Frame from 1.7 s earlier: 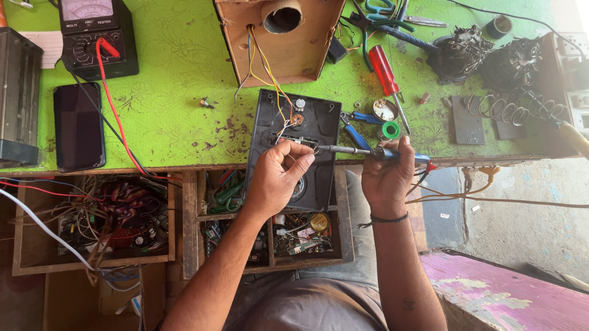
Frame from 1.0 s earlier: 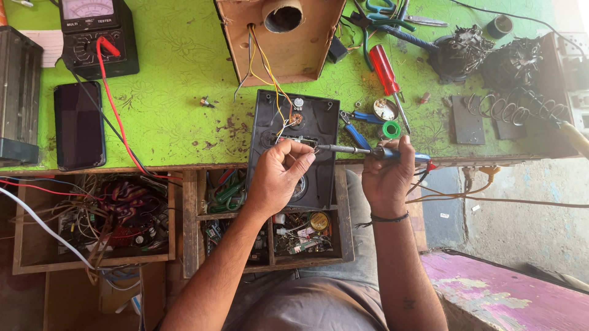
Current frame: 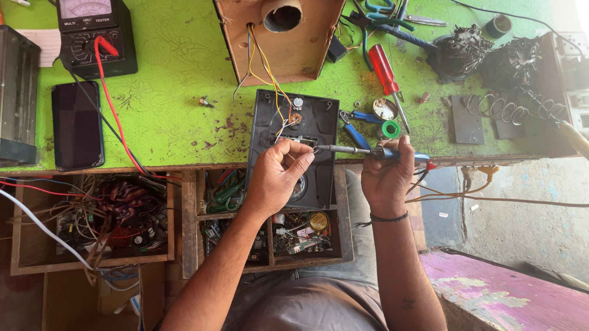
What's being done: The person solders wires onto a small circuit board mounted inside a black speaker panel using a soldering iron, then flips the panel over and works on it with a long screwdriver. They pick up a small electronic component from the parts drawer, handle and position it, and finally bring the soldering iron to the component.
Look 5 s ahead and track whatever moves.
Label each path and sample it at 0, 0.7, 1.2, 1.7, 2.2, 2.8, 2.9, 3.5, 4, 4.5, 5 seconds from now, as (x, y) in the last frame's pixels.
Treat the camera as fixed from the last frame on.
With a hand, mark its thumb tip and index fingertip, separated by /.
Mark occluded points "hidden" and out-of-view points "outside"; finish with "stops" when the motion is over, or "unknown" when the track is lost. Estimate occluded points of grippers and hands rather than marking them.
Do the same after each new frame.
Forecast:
blue-handled soldering iron: (377, 153) (377, 152) (484, 154) outside (559, 147) hidden hidden hidden hidden hidden hidden
left hand: (312, 158)/(311, 156) (313, 158)/(311, 156) (294, 144)/(294, 142) (281, 138)/(286, 133) (312, 156)/(309, 155) (355, 290)/(378, 294) unknown
right hand: (409, 139)/(395, 146) (409, 138)/(394, 146) (532, 153)/(509, 163) outside (583, 149)/(578, 143) (533, 166)/(526, 155) (519, 168)/(513, 158) (349, 176)/(355, 161) (313, 189)/(327, 171) (304, 189)/(308, 173) (296, 194)/(308, 184)

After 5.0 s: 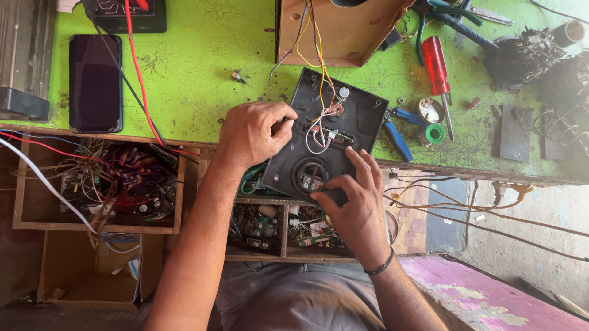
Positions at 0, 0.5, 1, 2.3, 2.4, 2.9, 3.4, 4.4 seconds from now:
left hand: (291, 121)/(291, 116) (289, 120)/(290, 116) (288, 117)/(288, 100) (282, 198)/(286, 183) (282, 197)/(286, 183) (269, 190)/(271, 179) (266, 186)/(268, 178) (270, 189)/(267, 184)
right hand: (315, 199)/(330, 189) (314, 198)/(327, 190) (364, 192)/(375, 176) (349, 209)/(370, 172) (348, 210)/(367, 169) (344, 208)/(360, 168) (344, 212)/(357, 172) (347, 209)/(346, 184)

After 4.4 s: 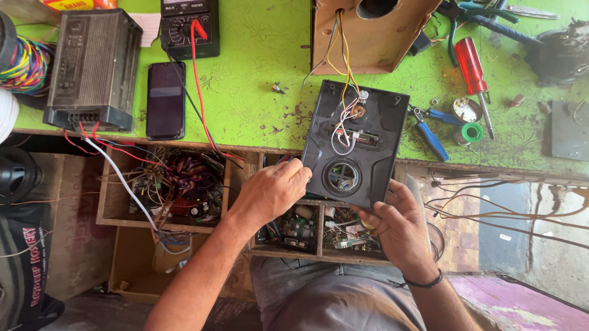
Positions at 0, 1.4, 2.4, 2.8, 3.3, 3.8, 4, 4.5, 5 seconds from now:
black speaker panel: (354, 143) (360, 137) (364, 131) stops
left hand: (306, 182)/(303, 178) (310, 174)/(307, 167) (248, 178)/(258, 191) (203, 193)/(189, 178) (312, 171)/(308, 159) (318, 168)/(318, 165) (319, 166)/(319, 165) (321, 170)/(325, 167) (324, 173)/(324, 168)
right hand: (381, 204)/(379, 180) (378, 201)/(377, 179) (390, 192)/(384, 181) (393, 187)/(385, 180) (391, 188)/(383, 179) (395, 187)/(386, 180) stops

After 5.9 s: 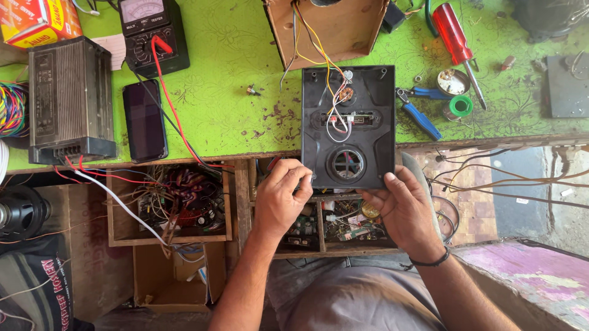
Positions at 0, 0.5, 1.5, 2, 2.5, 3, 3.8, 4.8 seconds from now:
black speaker panel: (348, 127) (344, 126) (319, 149) (317, 141) (317, 141) (315, 140) (312, 140) (319, 161)
left hand: (309, 175)/(307, 170) (300, 171)/(291, 165) (292, 138)/(281, 103) (286, 124)/(287, 98) (286, 124)/(287, 99) (285, 124)/(287, 97) (285, 123)/(286, 96) (285, 148)/(290, 118)
right hand: (391, 176)/(381, 169) (381, 180)/(372, 173) (339, 213)/(330, 207) (351, 178)/(354, 170) (333, 172)/(334, 162) (331, 128)/(334, 114) (327, 128)/(326, 111) (356, 164)/(363, 140)

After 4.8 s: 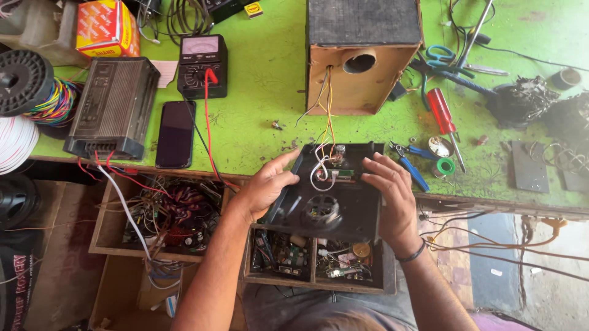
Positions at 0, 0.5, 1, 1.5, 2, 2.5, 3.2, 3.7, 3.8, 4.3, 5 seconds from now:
black speaker panel: (327, 190) (366, 123) (342, 117) (332, 123) (330, 121) (331, 121) (329, 120) (329, 119) stops
long T-handle socket screwdriver: (476, 30) (476, 30) (476, 30) (476, 30) (476, 30) (455, 27) (523, 12) (561, 126) (489, 168) (428, 206) (426, 209)
left hand: (298, 175)/(305, 152) (319, 152)/(332, 154) (345, 154)/(351, 133) (338, 156)/(341, 126) (339, 156)/(341, 127) (338, 157)/(336, 126) (341, 161)/(343, 124) (332, 160)/(334, 126) (331, 159)/(333, 125) (333, 161)/(335, 129) (332, 161)/(335, 132)
right hand: (358, 197)/(368, 176) (390, 121)/(385, 103) (370, 100)/(366, 86) (435, 91)/(456, 79) (460, 68)/(453, 50) (466, 78)/(437, 71) (556, 14)/outside (571, 213)/(574, 194) (573, 258)/(569, 239) (513, 267)/(504, 254) (515, 269)/(509, 256)

